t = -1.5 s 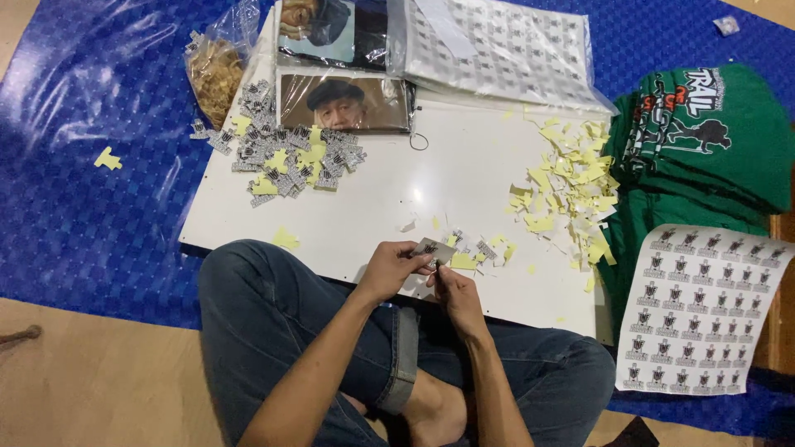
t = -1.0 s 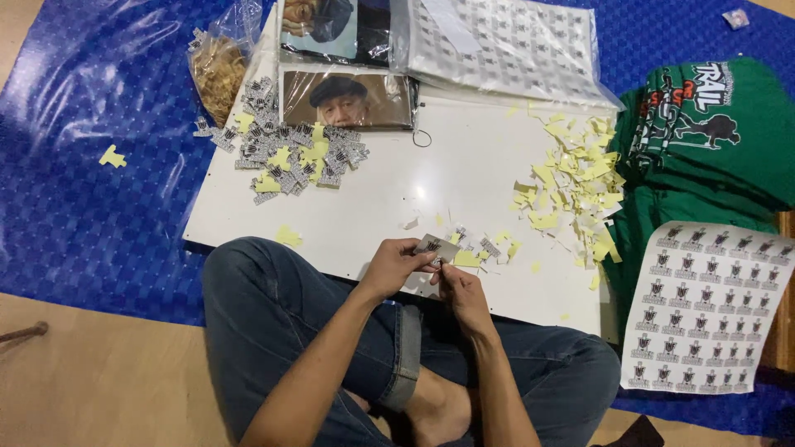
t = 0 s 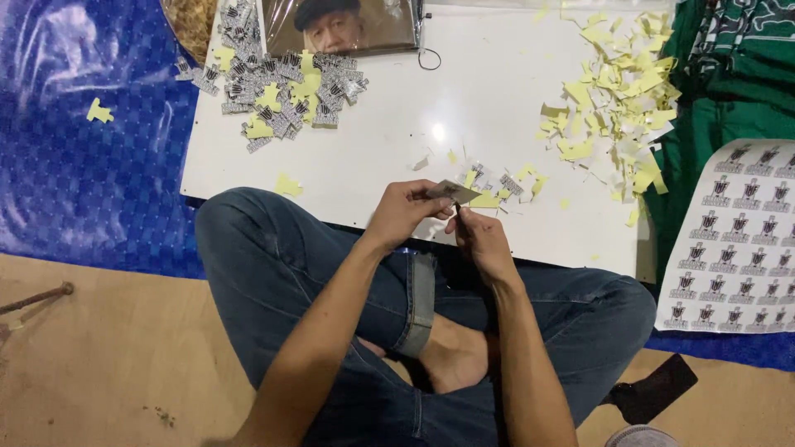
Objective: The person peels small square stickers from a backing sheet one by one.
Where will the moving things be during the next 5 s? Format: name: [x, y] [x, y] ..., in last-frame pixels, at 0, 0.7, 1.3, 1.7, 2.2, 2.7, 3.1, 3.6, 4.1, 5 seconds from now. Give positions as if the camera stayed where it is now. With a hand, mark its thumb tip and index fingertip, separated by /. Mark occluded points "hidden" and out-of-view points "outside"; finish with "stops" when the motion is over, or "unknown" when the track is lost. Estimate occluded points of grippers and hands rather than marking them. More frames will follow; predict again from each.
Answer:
left hand: [448, 200]/[451, 194] [447, 206]/[447, 210] [451, 204]/[451, 211] [445, 206]/[447, 211] [448, 204]/[449, 210] [455, 209]/[453, 212] [454, 212]/[448, 220] [453, 210]/[449, 221] [449, 201]/[449, 200] [444, 205]/[445, 199]
right hand: [460, 204]/[453, 236] [455, 212]/[454, 243] [455, 212]/[453, 243] [450, 216]/[452, 247] [455, 213]/[453, 243] [464, 213]/[460, 239] [460, 214]/[445, 238] [461, 215]/[444, 234] [459, 213]/[443, 235] [451, 221]/[438, 241]

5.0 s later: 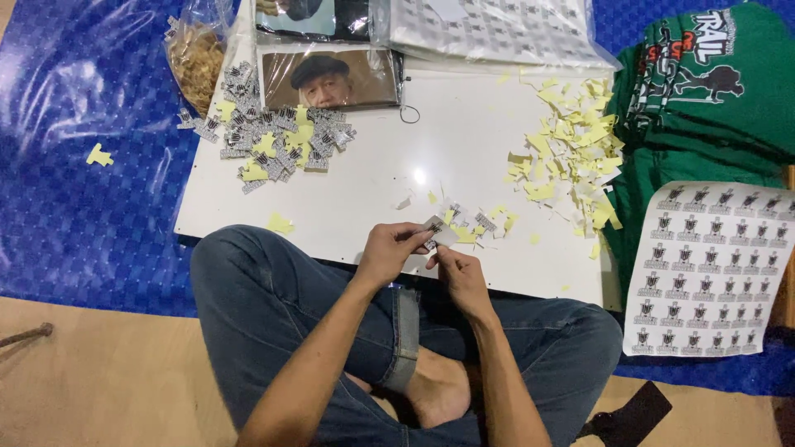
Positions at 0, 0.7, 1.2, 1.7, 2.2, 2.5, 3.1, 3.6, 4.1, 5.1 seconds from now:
small square printed sticker: [439, 231] [422, 221] [426, 221] [426, 221] [431, 223] [430, 223] [433, 225] stops
small black snips: [437, 251] [449, 238] [434, 245] [445, 238] [437, 245] [439, 244] [438, 247] stops
left hand: [430, 235]/[432, 230] [418, 227]/[418, 218] [424, 227]/[422, 225] [418, 229]/[417, 222] [426, 228]/[421, 226] [422, 232]/[419, 226] [425, 232]/[424, 230] [426, 229]/[424, 228] [429, 232]/[428, 233] [430, 234]/[429, 232]
right hand: [437, 250]/[426, 269] [453, 249]/[442, 243] [442, 246]/[427, 262] [448, 245]/[433, 245] [444, 246]/[424, 256] [445, 249]/[425, 256] [445, 247]/[426, 257] [441, 246]/[424, 258] [441, 247]/[428, 260] [447, 246]/[424, 254]

